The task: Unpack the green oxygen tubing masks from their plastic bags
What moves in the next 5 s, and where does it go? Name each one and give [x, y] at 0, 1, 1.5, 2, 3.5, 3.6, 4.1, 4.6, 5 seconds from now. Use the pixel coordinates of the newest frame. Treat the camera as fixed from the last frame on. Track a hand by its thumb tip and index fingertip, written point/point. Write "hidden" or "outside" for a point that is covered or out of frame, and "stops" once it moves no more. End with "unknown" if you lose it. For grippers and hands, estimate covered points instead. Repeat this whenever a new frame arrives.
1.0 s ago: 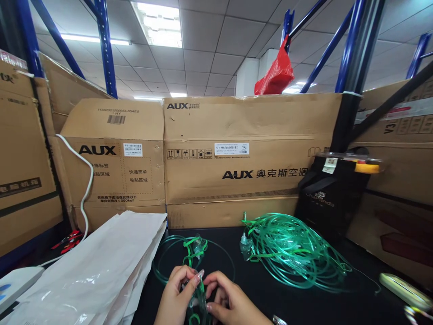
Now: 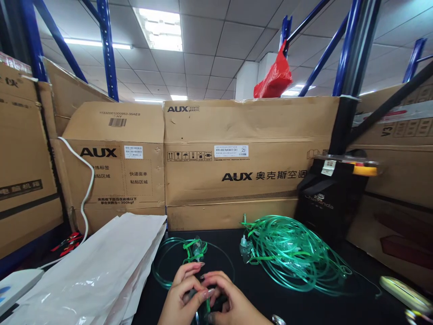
clear green oxygen mask: [201, 307] [195, 306] [175, 276] [192, 281] [185, 266] [182, 269] [202, 281] [206, 294] [206, 296]
green elastic strap: [208, 304] [207, 296] [205, 302] [203, 298] [213, 271] [214, 271] [221, 271] [269, 288] [268, 287]
left hand: [207, 287]/[206, 297] [200, 274]/[197, 286] [176, 250]/[176, 257] [186, 261]/[192, 267] [181, 257]/[186, 252] [180, 254]/[187, 252] [208, 292]/[203, 265] [210, 309]/[209, 274] [209, 310]/[212, 275]
right hand: [212, 321]/[204, 286] [214, 301]/[216, 319] [231, 262]/[229, 268] [200, 313]/[206, 317] [234, 257]/[233, 259] [243, 250]/[244, 247] [231, 264]/[224, 251] [221, 301]/[210, 279] [222, 300]/[208, 282]

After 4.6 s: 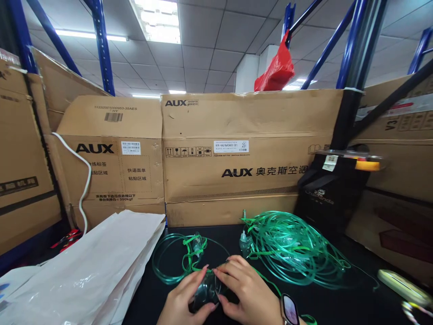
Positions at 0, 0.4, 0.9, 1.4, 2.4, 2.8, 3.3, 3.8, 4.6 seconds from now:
clear green oxygen mask: [206, 289] [206, 291] [204, 286] [205, 285] [196, 267] [208, 288] [229, 226] stops
green elastic strap: [269, 283] [267, 281] [263, 280] [263, 278] [223, 264] [259, 276] [217, 268] [220, 264] [245, 256]
green elastic strap: [189, 255] [189, 255] [189, 255] [189, 255] [189, 255] [189, 255] [189, 255] [189, 255] [190, 269]
coil of green tubing: [186, 259] [186, 259] [186, 259] [186, 259] [186, 259] [186, 259] [186, 259] [186, 259] [181, 280]
left hand: [210, 303]/[209, 269] [209, 304]/[212, 271] [204, 295]/[206, 266] [212, 296]/[207, 268] [195, 267]/[193, 254] [204, 276]/[206, 267] [191, 264]/[187, 248] [191, 280]/[193, 262] [197, 287]/[192, 306]
right hand: [221, 295]/[210, 275] [222, 294]/[208, 277] [225, 278]/[212, 270] [217, 280]/[213, 276] [241, 236]/[234, 241] [213, 309]/[204, 272] [244, 241]/[246, 231] [237, 255]/[236, 256] [219, 300]/[222, 289]

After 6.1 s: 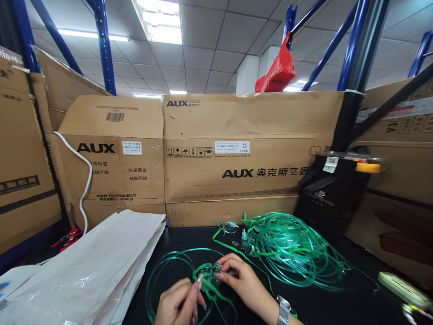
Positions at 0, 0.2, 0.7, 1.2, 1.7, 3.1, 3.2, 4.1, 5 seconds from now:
clear green oxygen mask: [211, 274] [211, 274] [213, 288] [218, 274] [218, 284] [230, 267] [238, 256] [215, 287] [217, 270]
green elastic strap: [206, 285] [210, 293] [212, 306] [217, 301] [215, 306] [221, 292] [224, 295] [203, 311] [200, 308]
left hand: [197, 282]/[204, 306] [197, 269]/[202, 288] [205, 285]/[202, 301] [207, 281]/[201, 301] [211, 283]/[205, 301] [210, 301]/[206, 324] [208, 294]/[205, 316] [199, 293]/[205, 303] [198, 275]/[200, 282]
right hand: [218, 273]/[222, 278] [219, 270]/[222, 274] [214, 287]/[215, 290] [223, 259]/[222, 272] [222, 264]/[220, 279] [232, 249]/[237, 265] [240, 239]/[242, 255] [222, 267]/[215, 276] [226, 254]/[224, 270]

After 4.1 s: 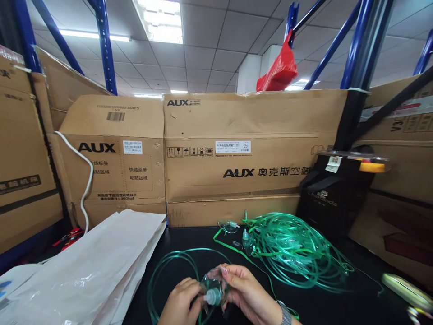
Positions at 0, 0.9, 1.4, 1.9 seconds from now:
clear green oxygen mask: [216, 288] [218, 271] [235, 240] [236, 238]
green elastic strap: [204, 313] [202, 308] [204, 300] [203, 291]
left hand: [200, 294]/[205, 304] [199, 275]/[201, 282] [198, 299]/[197, 304] [205, 285]/[208, 289]
right hand: [223, 267]/[216, 276] [227, 255]/[225, 271] [236, 253]/[234, 233] [207, 302]/[203, 290]

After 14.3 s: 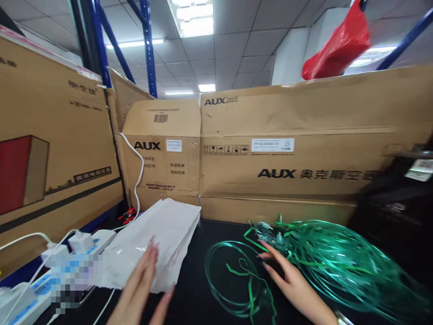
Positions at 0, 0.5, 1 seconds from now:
right hand: [267, 263]/[261, 243] [264, 275]/[262, 279] [281, 249]/[280, 243]

